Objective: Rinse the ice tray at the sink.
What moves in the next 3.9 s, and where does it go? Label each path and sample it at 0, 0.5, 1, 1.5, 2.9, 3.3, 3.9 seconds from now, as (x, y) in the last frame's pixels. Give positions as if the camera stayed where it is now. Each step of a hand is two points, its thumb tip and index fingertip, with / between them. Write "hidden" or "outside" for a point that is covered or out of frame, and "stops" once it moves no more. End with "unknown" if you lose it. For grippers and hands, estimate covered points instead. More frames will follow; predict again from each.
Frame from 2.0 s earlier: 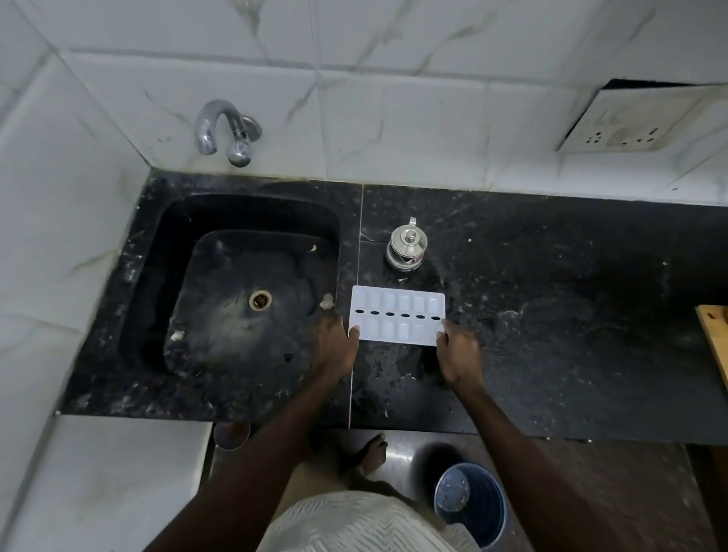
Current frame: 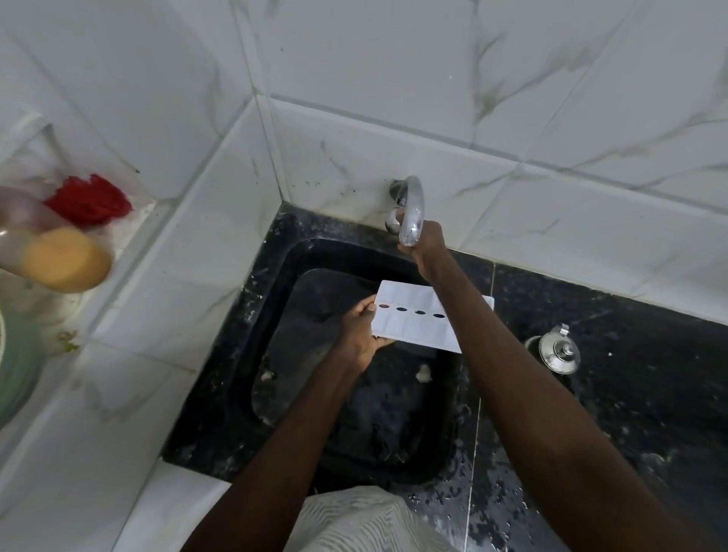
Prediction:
white plastic ice tray: (430, 315) (432, 312) (433, 309) (447, 311) (419, 304) (418, 300) (414, 291)
left hand: (374, 310)/(382, 301) (374, 308)/(383, 299) (378, 306)/(387, 297) (387, 302)/(398, 294) (365, 306)/(372, 301) (365, 302)/(373, 291) (364, 291)/(363, 278)
right hand: (405, 228)/(401, 227) (405, 231)/(404, 241) (420, 237)/(425, 250) (415, 292)/(408, 282) (409, 279)/(405, 279) (393, 288)/(387, 290) (386, 283)/(383, 283)

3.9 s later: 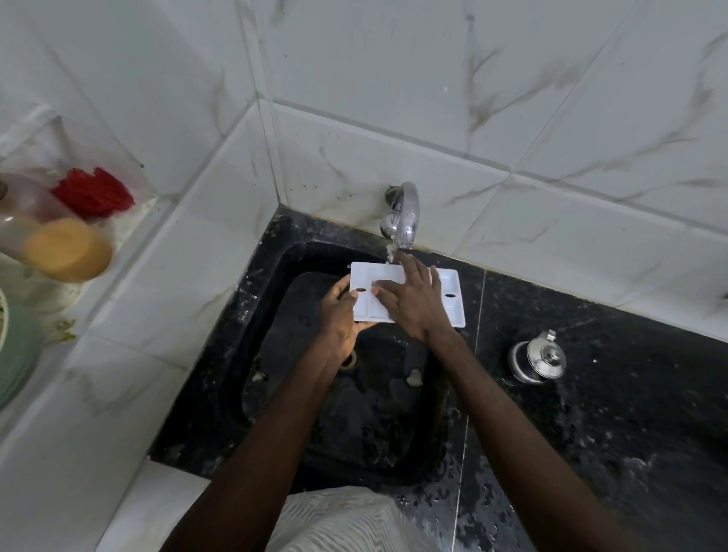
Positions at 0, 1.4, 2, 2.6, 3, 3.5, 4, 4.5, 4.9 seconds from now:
white plastic ice tray: (407, 294) (393, 286) (392, 290) (363, 302) (368, 297) (362, 287) (350, 288) (352, 283) (351, 293)
left hand: (358, 293)/(358, 280) (347, 293)/(345, 280) (343, 290)/(341, 276) (350, 298)/(344, 300) (345, 290)/(335, 293) (338, 283)/(330, 283) (328, 287)/(320, 286) (329, 280)/(325, 276) (326, 288)/(325, 288)
right hand: (380, 285)/(377, 285) (394, 281)/(401, 272) (382, 287)/(395, 282) (381, 310)/(391, 302) (387, 298)/(389, 299) (375, 289)/(382, 286) (395, 282)/(393, 282) (381, 289)/(386, 286) (402, 294)/(410, 281)

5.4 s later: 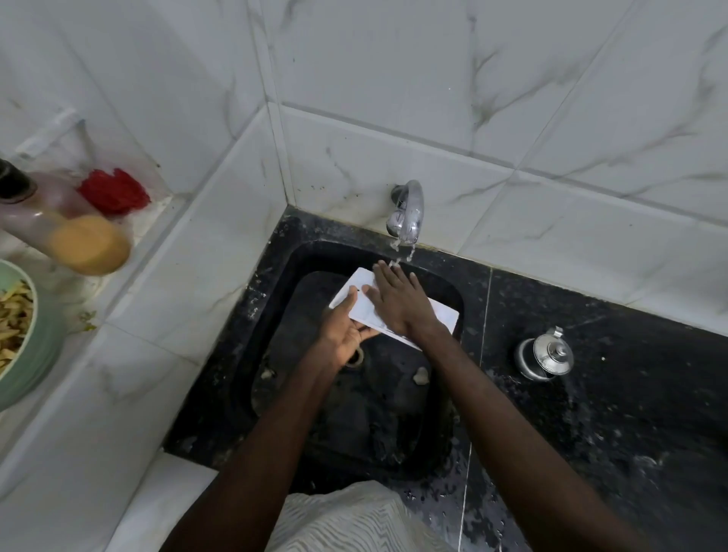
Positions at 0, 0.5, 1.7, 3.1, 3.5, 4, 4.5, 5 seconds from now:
white plastic ice tray: (394, 310) (398, 302) (361, 331) (403, 310) (399, 315) (392, 310) (393, 306) (389, 300)
left hand: (359, 290)/(365, 294) (334, 273)/(356, 279) (312, 283)/(329, 312) (389, 295)/(388, 280) (383, 300)/(381, 287) (376, 298)/(376, 285) (377, 296)/(373, 281) (375, 296)/(366, 280)
right hand: (369, 285)/(378, 264) (358, 298)/(353, 274) (396, 336)/(384, 324) (386, 278)/(385, 272) (389, 279)/(385, 276) (396, 289)/(392, 279) (398, 292)/(386, 282) (403, 285)/(399, 286)

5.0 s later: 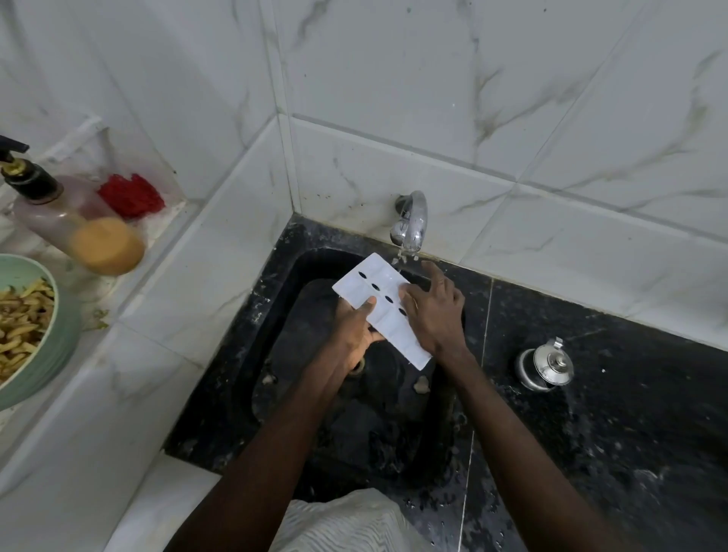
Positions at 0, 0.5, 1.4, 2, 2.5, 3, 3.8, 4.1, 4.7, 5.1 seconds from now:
white plastic ice tray: (391, 307) (381, 303) (381, 285) (371, 284) (361, 284) (347, 299) (360, 305) (387, 315) (391, 299) (396, 297)
left hand: (378, 302)/(370, 287) (366, 301)/(355, 285) (369, 289)/(363, 275) (360, 290)/(350, 278) (350, 289)/(337, 276) (342, 296)/(327, 291) (338, 292)/(345, 290) (361, 294)/(376, 296) (364, 278)/(377, 279) (372, 277)/(386, 278)
right hand: (405, 292)/(402, 294) (389, 304)/(386, 297) (386, 292)/(389, 284) (397, 287)/(400, 283) (388, 295)/(388, 290) (404, 299)/(408, 290) (392, 335)/(403, 308) (393, 304)/(406, 277) (383, 304)/(386, 275) (380, 285)/(389, 256)

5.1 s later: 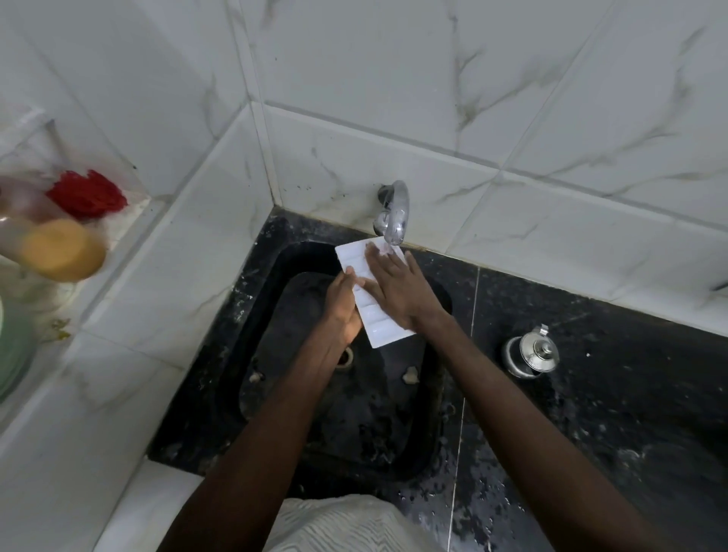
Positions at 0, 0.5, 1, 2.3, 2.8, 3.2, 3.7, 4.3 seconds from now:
white plastic ice tray: (381, 290) (356, 296) (365, 317) (362, 306) (347, 296) (370, 307) (384, 314) (381, 298)
left hand: (355, 271)/(370, 271) (341, 278)/(350, 283) (355, 304)/(350, 309) (349, 293)/(344, 290) (332, 284)/(328, 281) (363, 298)/(358, 287) (374, 305)/(372, 292) (365, 289)/(365, 274)
right hand: (363, 279)/(372, 249) (390, 336)/(378, 309) (383, 347)/(395, 328) (380, 309)/(384, 289) (376, 320)/(381, 295) (394, 291)/(403, 278) (394, 278)/(396, 260) (374, 271)/(372, 248)

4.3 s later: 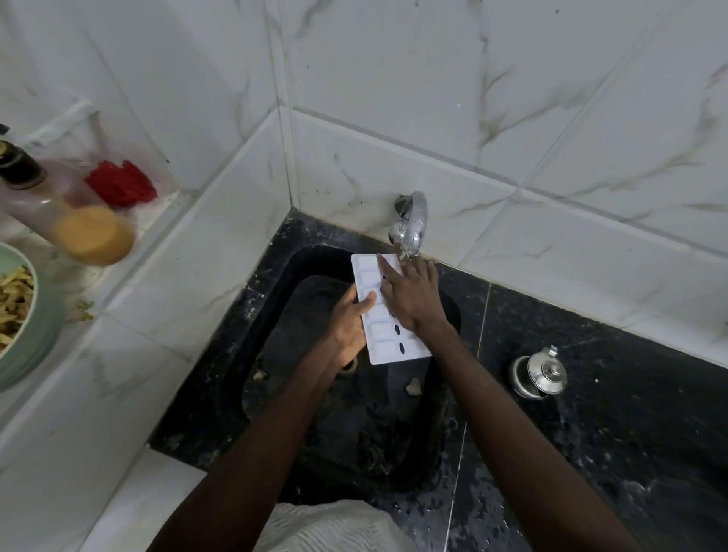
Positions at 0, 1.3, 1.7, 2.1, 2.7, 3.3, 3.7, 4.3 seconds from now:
white plastic ice tray: (391, 306) (394, 301) (398, 314) (401, 313) (354, 288) (371, 323) (373, 333) (396, 323)
left hand: (377, 296)/(378, 281) (382, 297)/(378, 280) (383, 308)/(383, 291) (383, 307)/(382, 292) (347, 294)/(339, 280) (364, 295)/(343, 267) (377, 303)/(376, 293) (390, 288)/(383, 275)
right hand: (387, 279)/(386, 256) (402, 291)/(412, 265) (398, 293)/(406, 264) (393, 289)/(403, 262) (396, 326)/(413, 300) (397, 303)/(403, 276) (391, 294)/(390, 281) (408, 294)/(410, 276)

